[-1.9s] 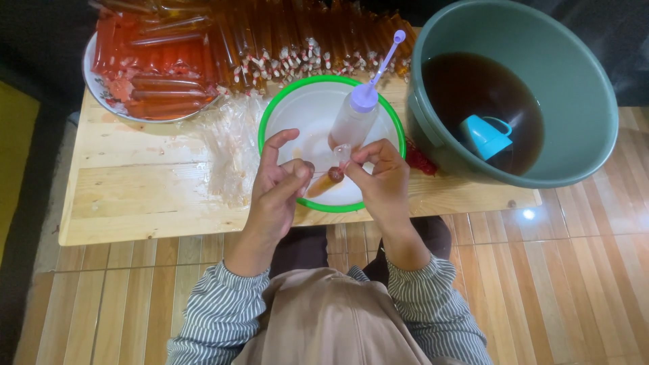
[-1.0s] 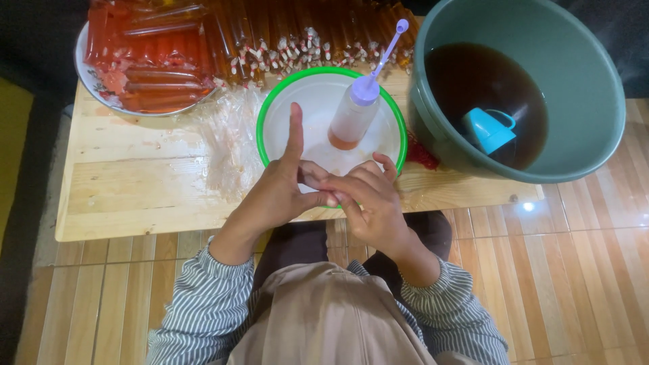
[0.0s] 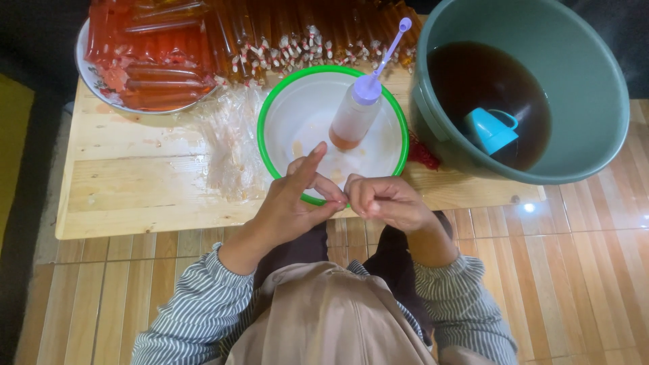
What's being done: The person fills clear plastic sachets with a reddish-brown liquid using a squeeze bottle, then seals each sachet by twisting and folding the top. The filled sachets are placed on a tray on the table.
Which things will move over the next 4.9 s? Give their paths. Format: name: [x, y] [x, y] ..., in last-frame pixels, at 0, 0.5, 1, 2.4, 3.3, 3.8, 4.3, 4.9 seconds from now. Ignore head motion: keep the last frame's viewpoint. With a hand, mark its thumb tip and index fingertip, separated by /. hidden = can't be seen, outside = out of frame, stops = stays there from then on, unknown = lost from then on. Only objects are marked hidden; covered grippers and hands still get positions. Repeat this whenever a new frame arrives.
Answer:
sachet filled with brown liquid: hidden [340, 188] [338, 186] outside hidden hidden hidden hidden
clear plastic sachet: hidden hidden hidden hidden hidden hidden [220, 165] [315, 144]
left hand: [341, 208]/[328, 146] [337, 190]/[306, 157] [348, 181]/[322, 137] outside [243, 72]/[234, 77] [240, 178]/[236, 174] [207, 143]/[203, 145] [316, 111]/[308, 104]
right hand: [369, 205]/[367, 218] [346, 180]/[349, 162] [343, 186]/[344, 175] [332, 218]/[332, 214] [344, 218]/[344, 210] [331, 240]/[330, 231] [333, 258]/[334, 251] [300, 169]/[326, 130]

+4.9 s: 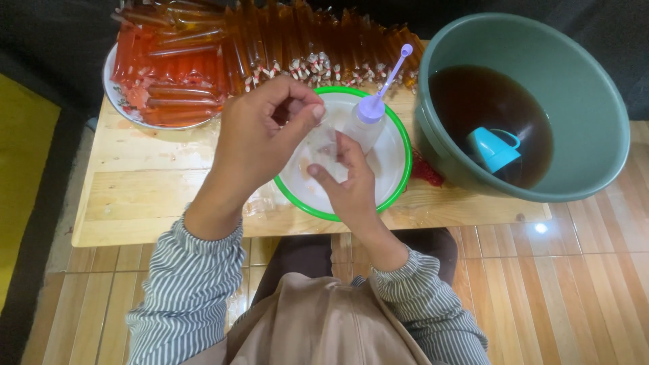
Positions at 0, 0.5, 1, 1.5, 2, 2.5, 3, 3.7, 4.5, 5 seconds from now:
clear plastic sachet: [322, 142] [329, 150] [324, 124] [329, 125] [329, 130] [333, 139] [335, 157] [339, 157] [338, 155] [338, 150]
left hand: [324, 110]/[318, 104] [329, 113]/[328, 114] [318, 82]/[319, 79] [312, 76]/[321, 74] [309, 76]/[317, 75] [314, 85]/[333, 77] [336, 108]/[323, 101] [333, 125]/[332, 89] [343, 125]/[328, 122] [336, 119]/[321, 107]
right hand: [309, 166]/[333, 132] [318, 177]/[325, 171] [325, 183]/[329, 176] [344, 203]/[332, 169] [356, 195]/[352, 177] [350, 209]/[340, 201] [329, 223]/[341, 219] [333, 211]/[337, 207] [340, 206]/[344, 213] [353, 200]/[353, 203]

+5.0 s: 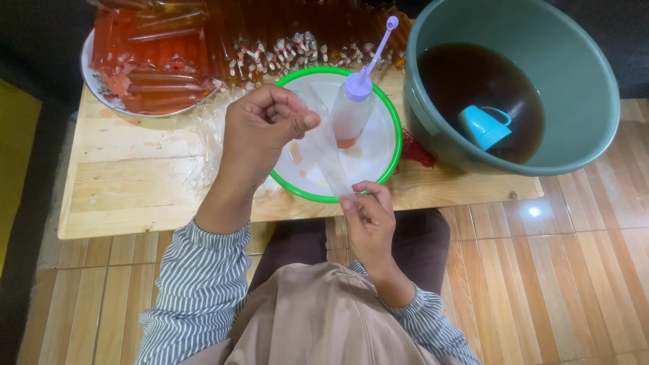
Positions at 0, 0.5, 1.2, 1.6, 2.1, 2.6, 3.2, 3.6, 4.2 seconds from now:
clear squeeze bottle with purple cap: [351, 111] [351, 111] [364, 118] [420, 128] [470, 77] [436, 47] [364, 52] [377, 52] [369, 47]
clear plastic sachet: [327, 148] [321, 134] [317, 150] [326, 153] [340, 158] [341, 163] [325, 168] [322, 167] [327, 176]
left hand: [322, 117]/[306, 104] [316, 107]/[310, 91] [316, 135]/[291, 86] [333, 135]/[303, 82] [347, 143]/[328, 77] [353, 130]/[311, 64] [333, 129]/[265, 74] [326, 126]/[281, 116] [335, 151]/[333, 146]
right hand: [345, 199]/[346, 201] [341, 170]/[372, 134] [353, 136]/[373, 91] [404, 132]/[393, 98] [397, 77]/[391, 92] [352, 61]/[340, 70] [321, 130]/[339, 75] [320, 124]/[347, 60] [319, 107]/[349, 53]

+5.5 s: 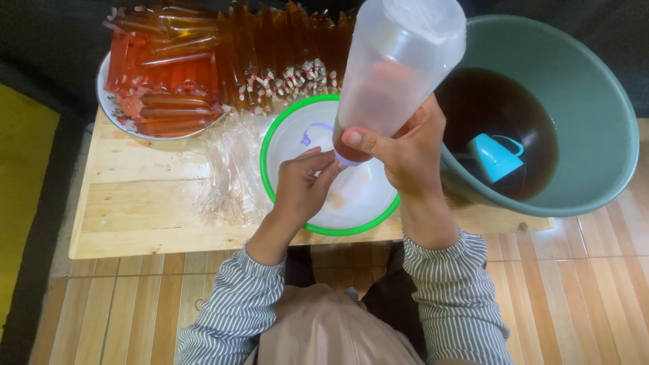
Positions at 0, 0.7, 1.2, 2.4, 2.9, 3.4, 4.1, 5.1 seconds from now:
clear squeeze bottle with purple cap: [391, 79] [383, 82] [390, 76] [372, 77] [373, 76] [382, 77] [382, 76] [376, 72]
left hand: [344, 162]/[346, 155] [344, 166]/[348, 159] [341, 162]/[350, 156] [343, 163]/[351, 157] [345, 163]/[353, 160] [345, 162]/[353, 162] [343, 162]/[346, 172] [344, 162]/[353, 158]
right hand: [342, 129]/[375, 80] [338, 141]/[363, 89] [337, 129]/[367, 80] [332, 131]/[367, 70] [335, 134]/[367, 71] [340, 129]/[377, 71] [339, 131]/[376, 71] [333, 130]/[371, 70]

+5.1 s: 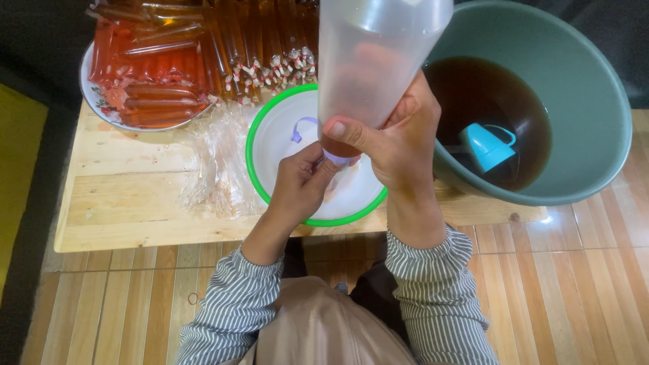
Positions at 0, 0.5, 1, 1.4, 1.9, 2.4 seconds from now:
clear squeeze bottle with purple cap: [370, 63] [367, 63] [363, 62] [353, 66] [344, 70] [351, 69]
left hand: [341, 157]/[349, 152] [340, 161]/[347, 160] [341, 162]/[348, 154] [343, 166]/[349, 163] [342, 167]/[344, 174] [333, 161]/[343, 156]
right hand: [326, 123]/[366, 62] [326, 120]/[364, 63] [324, 119]/[361, 56] [320, 119]/[357, 54] [315, 129]/[353, 61] [319, 123]/[351, 55]

